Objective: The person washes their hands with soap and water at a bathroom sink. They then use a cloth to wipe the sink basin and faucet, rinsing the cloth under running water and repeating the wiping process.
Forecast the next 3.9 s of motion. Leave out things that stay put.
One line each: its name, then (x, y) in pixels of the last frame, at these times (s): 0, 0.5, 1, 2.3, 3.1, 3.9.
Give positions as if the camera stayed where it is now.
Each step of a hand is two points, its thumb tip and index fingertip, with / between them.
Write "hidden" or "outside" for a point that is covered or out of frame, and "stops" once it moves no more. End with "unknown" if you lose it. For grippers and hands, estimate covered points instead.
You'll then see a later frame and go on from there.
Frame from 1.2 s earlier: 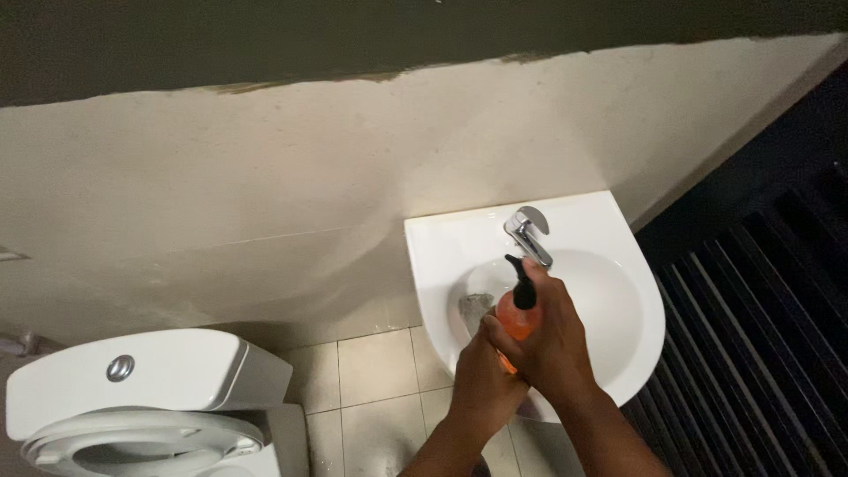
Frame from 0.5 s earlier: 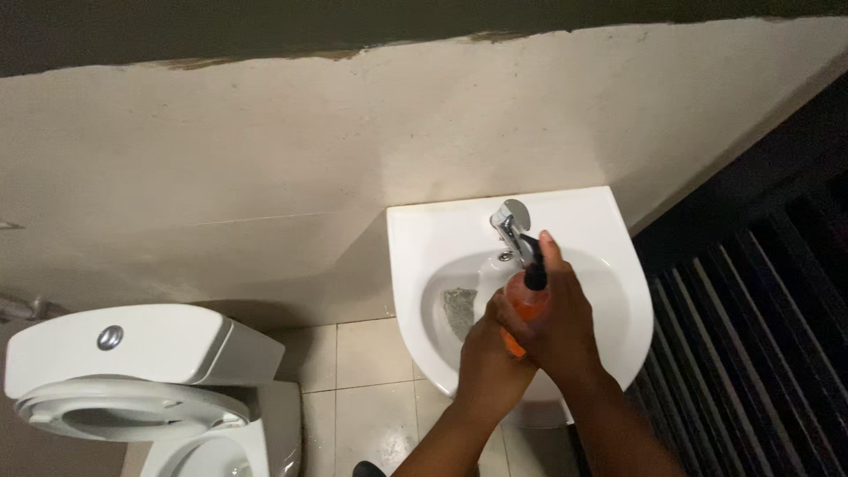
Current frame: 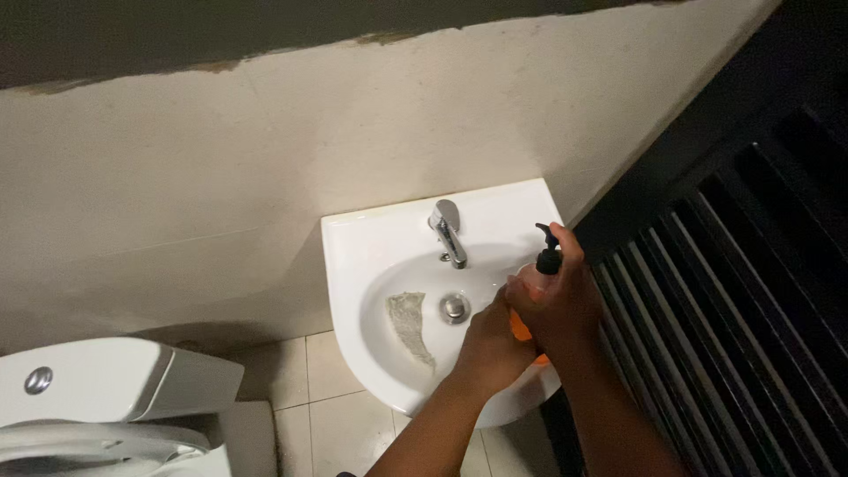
orange soap pump bottle: (534, 294) (615, 340) (604, 379) (330, 322) outside outside
left hand: (557, 340)/(527, 294) (628, 400)/(591, 349) (619, 427)/(597, 370) (392, 333)/(357, 285) (93, 367)/(47, 346) (63, 376)/(40, 358)
right hand: (509, 280)/(557, 227) (579, 338)/(623, 275) (565, 383)/(596, 310) (338, 339)/(382, 231) (66, 383)/(67, 341) (65, 396)/(68, 329)

